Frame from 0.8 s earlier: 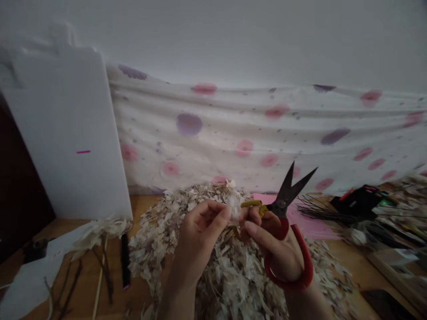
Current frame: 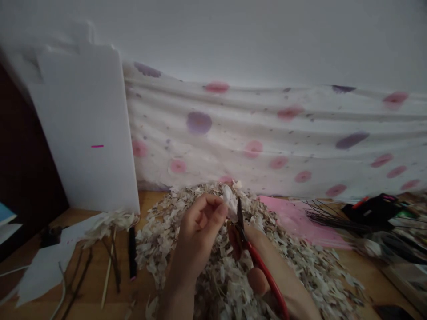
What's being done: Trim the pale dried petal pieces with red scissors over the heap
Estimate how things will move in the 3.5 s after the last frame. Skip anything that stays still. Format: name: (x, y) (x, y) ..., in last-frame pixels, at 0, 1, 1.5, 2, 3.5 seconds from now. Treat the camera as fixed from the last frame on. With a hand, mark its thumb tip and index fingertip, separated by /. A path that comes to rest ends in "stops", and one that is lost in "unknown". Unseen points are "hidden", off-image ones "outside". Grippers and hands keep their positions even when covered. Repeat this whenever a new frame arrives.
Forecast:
red-handled scissors: (244, 242) (246, 240) (245, 238) (249, 243) (249, 231)
pale dried petal piece: (230, 202) (226, 204) (224, 206) (221, 216) (231, 210)
left hand: (227, 202)/(225, 208) (226, 203)/(223, 212) (224, 203)/(221, 212) (220, 211)/(220, 221) (228, 206)/(228, 211)
right hand: (251, 275)/(237, 251) (256, 272)/(252, 259) (249, 277)/(254, 261) (237, 289)/(245, 258) (256, 268)/(232, 234)

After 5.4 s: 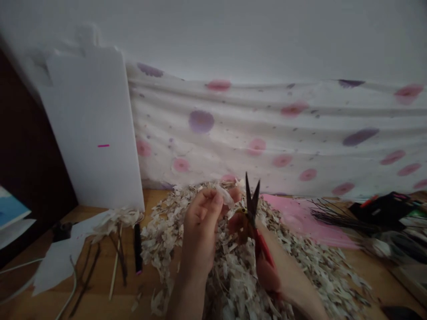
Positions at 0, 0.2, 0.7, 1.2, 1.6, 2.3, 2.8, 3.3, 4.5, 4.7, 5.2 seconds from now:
red-handled scissors: (252, 226) (246, 232) (245, 230) (243, 231) (253, 226) (242, 232) (244, 230) (244, 229) (286, 215) (280, 215) (267, 216)
pale dried petal piece: (225, 196) (226, 197) (228, 195) (225, 195) (224, 195) (226, 196) (227, 197) (225, 197) (256, 215) (256, 215) (252, 220)
left hand: (223, 192)/(223, 198) (223, 191)/(225, 198) (229, 191)/(227, 199) (221, 191)/(222, 198) (223, 191)/(223, 198) (221, 192)/(223, 200) (225, 193)/(224, 201) (223, 193)/(222, 201) (256, 212)/(261, 202) (259, 214)/(263, 210) (261, 220)/(266, 225)
right hand: (252, 263)/(233, 229) (252, 274)/(230, 232) (246, 273)/(231, 232) (219, 247)/(241, 244) (232, 246)/(252, 244) (231, 288)/(223, 204) (246, 271)/(223, 217) (225, 241)/(240, 246) (263, 223)/(264, 244) stops

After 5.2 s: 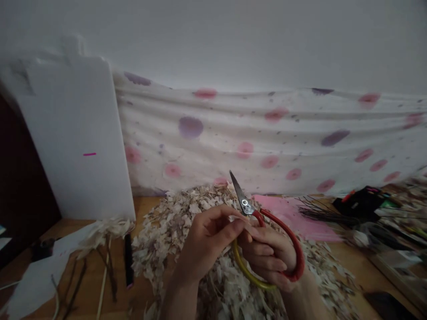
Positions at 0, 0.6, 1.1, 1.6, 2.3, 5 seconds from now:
red-handled scissors: (252, 216) (236, 236) (232, 235) (230, 234) (234, 233) (313, 218)
pale dried petal piece: (238, 220) (215, 206) (213, 205) (213, 204) (212, 202) hidden
left hand: (246, 220)/(251, 225) (215, 201)/(215, 209) (213, 203)/(215, 204) (212, 201)/(214, 205) (213, 199)/(215, 205) unknown
right hand: (247, 225)/(252, 242) (236, 293)/(223, 238) (226, 279)/(225, 242) (219, 266)/(230, 247) (214, 241)/(236, 251) (298, 222)/(310, 236)

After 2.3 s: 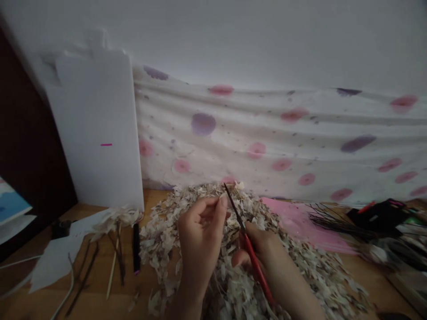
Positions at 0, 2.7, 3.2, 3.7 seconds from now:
red-handled scissors: (244, 233) (330, 226) (324, 235) (319, 242)
right hand: (224, 239)/(245, 251) (313, 229)/(324, 245) unknown

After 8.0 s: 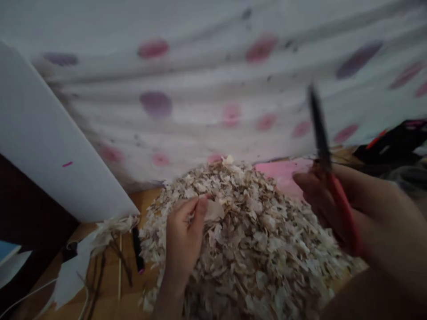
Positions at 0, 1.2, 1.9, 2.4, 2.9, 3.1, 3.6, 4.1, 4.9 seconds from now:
red-handled scissors: (328, 173) (261, 190) (217, 212) (202, 218) (206, 218) (206, 219) (212, 217) (218, 218) (230, 218)
pale dried petal piece: (213, 211) (214, 193) (157, 180) (177, 186) (180, 185) (180, 186) (180, 186) (178, 193) (173, 198)
left hand: (204, 199)/(210, 196) (203, 193)/(208, 184) (142, 186)/(153, 199) (169, 186)/(177, 202) (173, 186)/(177, 200) (174, 185)/(179, 201) (173, 184)/(178, 199) (171, 186)/(177, 200) (168, 195)/(172, 214)
right hand: (298, 179)/(311, 195) (217, 193)/(239, 204) (201, 240)/(207, 211) (178, 278)/(208, 226) (183, 272)/(216, 232) (182, 271)/(216, 230) (189, 265)/(226, 231) (185, 254)/(232, 232) (228, 241)/(235, 237)

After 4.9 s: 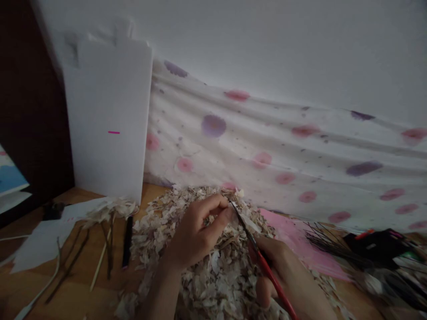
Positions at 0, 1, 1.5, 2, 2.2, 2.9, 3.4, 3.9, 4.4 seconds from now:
red-handled scissors: (256, 249) (309, 236) (287, 229) (261, 239) (254, 245) (256, 247) (260, 251) (262, 252) (263, 253)
pale dried petal piece: (234, 212) (256, 226) (266, 237) (238, 206) (236, 203) (246, 210) (244, 211) (243, 212) (243, 214)
left hand: (231, 207)/(228, 224) (252, 222)/(256, 234) (268, 233)/(269, 243) (239, 201)/(232, 205) (235, 199)/(230, 204) (245, 206)/(244, 213) (243, 209)/(241, 215) (243, 211)/(241, 218) (244, 213)/(243, 220)
right hand: (250, 270)/(259, 269) (265, 229)/(276, 244) (268, 232)/(267, 245) (247, 270)/(234, 237) (240, 276)/(237, 248) (269, 285)/(241, 254) (232, 264)/(255, 267) (253, 267)/(261, 276) (252, 266)/(262, 273)

